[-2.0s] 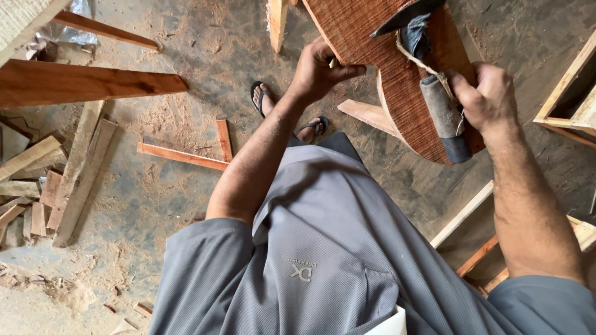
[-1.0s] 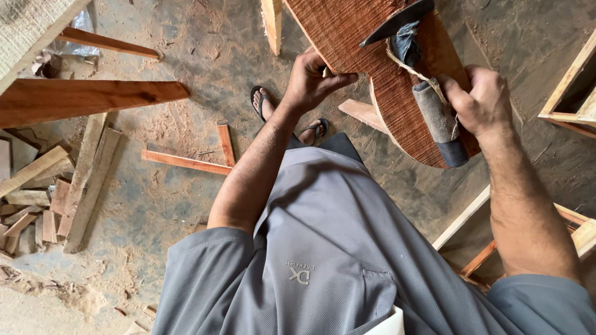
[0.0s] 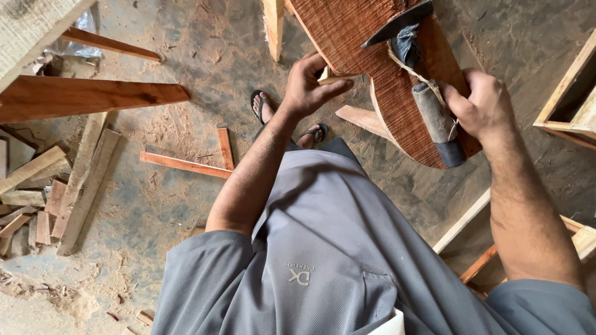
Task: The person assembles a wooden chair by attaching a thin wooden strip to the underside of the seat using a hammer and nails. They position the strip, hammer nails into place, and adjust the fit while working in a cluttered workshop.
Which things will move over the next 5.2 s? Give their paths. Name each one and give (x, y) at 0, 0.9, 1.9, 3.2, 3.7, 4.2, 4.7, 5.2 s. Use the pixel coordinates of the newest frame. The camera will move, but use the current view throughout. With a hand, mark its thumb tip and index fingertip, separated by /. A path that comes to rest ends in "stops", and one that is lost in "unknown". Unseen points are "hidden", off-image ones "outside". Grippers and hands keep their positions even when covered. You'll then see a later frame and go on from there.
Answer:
hammer with wrapped handle: (425, 91) (425, 91) (469, 179) (347, 149) (357, 160) (435, 147) (428, 116) (438, 99)
pale wooden strip: (333, 78) (325, 87) (325, 87) (325, 87) (325, 87) (325, 87) (325, 94) (325, 101)
left hand: (351, 83)/(347, 65) (309, 160)/(311, 148) (277, 138)/(278, 141) (352, 43)/(343, 43) (318, 24)/(315, 30) (317, 98)/(313, 73) (338, 99)/(337, 85) (338, 99)/(324, 92)
right hand: (448, 86)/(457, 87) (445, 96)/(467, 77) (485, 181)/(453, 175) (361, 127)/(339, 139) (355, 143)/(345, 160) (422, 147)/(440, 159) (401, 139)/(443, 77) (426, 114)/(454, 79)

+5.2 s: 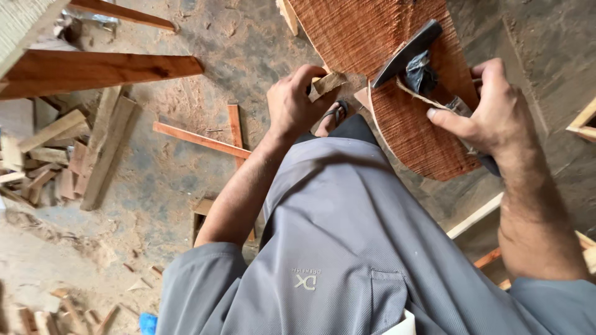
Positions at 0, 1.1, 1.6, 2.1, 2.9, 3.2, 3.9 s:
pale wooden strip: (325, 87) (329, 70) (339, 80) (352, 68) (362, 59) hidden hidden
left hand: (339, 87)/(323, 77) (356, 79)/(324, 48) (354, 98)/(321, 68) (356, 89)/(331, 67) (371, 82)/(359, 51) (369, 73)/(353, 45) (369, 77)/(353, 48)
right hand: (438, 111)/(479, 72) (452, 100)/(497, 63) (449, 99)/(493, 62) (449, 97)/(489, 58) (449, 99)/(490, 59) (453, 100)/(492, 61) (452, 101)/(488, 64)

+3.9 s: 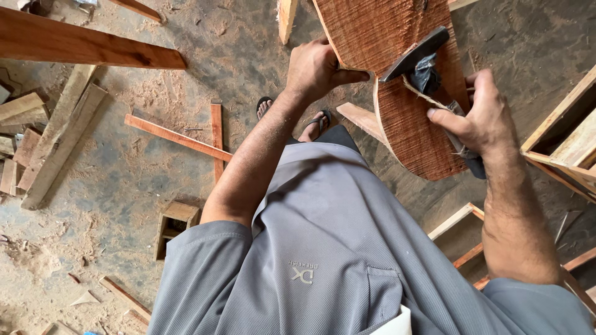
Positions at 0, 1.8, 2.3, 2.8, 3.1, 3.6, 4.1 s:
orange wooden strip: (182, 140) (182, 140) (182, 140) (182, 140) (182, 140) (222, 176) (176, 195)
left hand: (368, 82)/(354, 55) (339, 70)/(325, 52) (301, 114)/(296, 110) (254, 159)/(264, 162) (255, 182)/(259, 184) (258, 170)/(248, 180) (234, 186)/(243, 188)
right hand: (438, 110)/(467, 82) (439, 110)/(470, 79) (446, 108)/(477, 82) (430, 116)/(444, 96) (339, 176)/(339, 162) (338, 157)/(330, 145) (296, 185)/(290, 170)

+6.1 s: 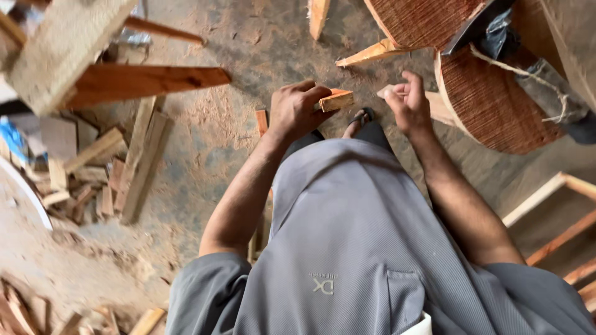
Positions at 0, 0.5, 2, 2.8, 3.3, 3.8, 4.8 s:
pale wooden strip: (372, 53) (372, 53) (371, 69) (374, 60) (349, 93) (352, 104) (130, 136)
orange wooden strip: (336, 99) (335, 83) (326, 57) (348, 32) (349, 29) (366, 28) (341, 45)
left hand: (337, 110)/(331, 95) (337, 94)/(339, 79) (335, 74)/(335, 51) (356, 47)/(342, 31) (362, 42)/(347, 33) (371, 41)/(367, 26) (212, 116)/(195, 118)
right hand: (388, 90)/(402, 72) (377, 72)/(403, 38) (366, 82)/(376, 64) (369, 74)/(379, 55) (347, 117)/(357, 99) (376, 126)/(384, 120) (184, 136)/(180, 125)

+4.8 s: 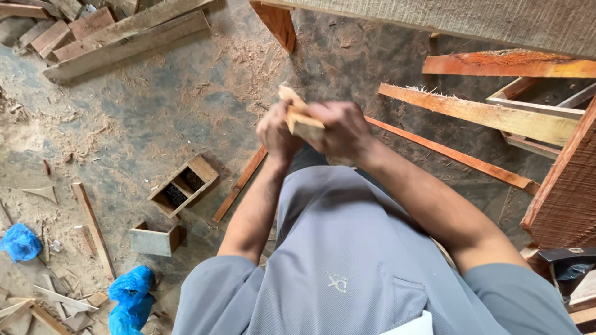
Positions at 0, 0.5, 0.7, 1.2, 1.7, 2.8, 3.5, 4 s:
pale wooden strip: (298, 114) (260, 42) (262, 47) (305, 83) stops
orange wooden strip: (452, 154) (452, 154) (452, 154) (452, 154) (449, 158) (446, 197) (445, 186) (448, 187)
left hand: (307, 108)/(290, 96) (282, 41)/(253, 41) (279, 48)/(240, 47) (374, 139)/(374, 124) (508, 144)/(479, 146) (505, 146)/(474, 144) (495, 168)/(469, 171) (495, 168)/(469, 171)
right hand: (298, 123)/(302, 110) (367, 161)/(376, 148) (382, 174)/(386, 169) (440, 171)/(471, 175) (443, 151)/(470, 156) (446, 188)/(453, 198) (441, 177)/(453, 187) (446, 177)/(467, 191)

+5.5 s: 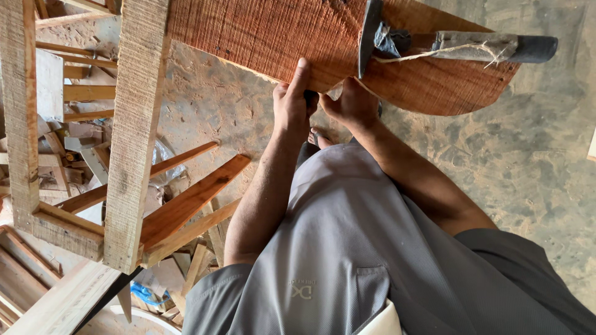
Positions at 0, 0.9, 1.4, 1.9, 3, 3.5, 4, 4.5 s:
hammer with wrapped handle: (452, 45) (452, 45) (452, 45) (452, 45) (452, 45) (452, 45) (452, 45) (441, 22)
left hand: (302, 62)/(304, 85) (301, 59)/(312, 70) (303, 57)/(308, 77) (299, 63)/(304, 84) (298, 64)/(305, 83) (305, 62)/(310, 77) (314, 57)/(319, 63) (340, 88)/(312, 65)
right hand: (320, 91)/(334, 82) (320, 88)/(339, 71) (320, 92)/(339, 66) (322, 92)/(338, 78) (321, 92)/(338, 76) (318, 90)/(339, 65) (363, 131)/(370, 117) (450, 40)/(460, 5)

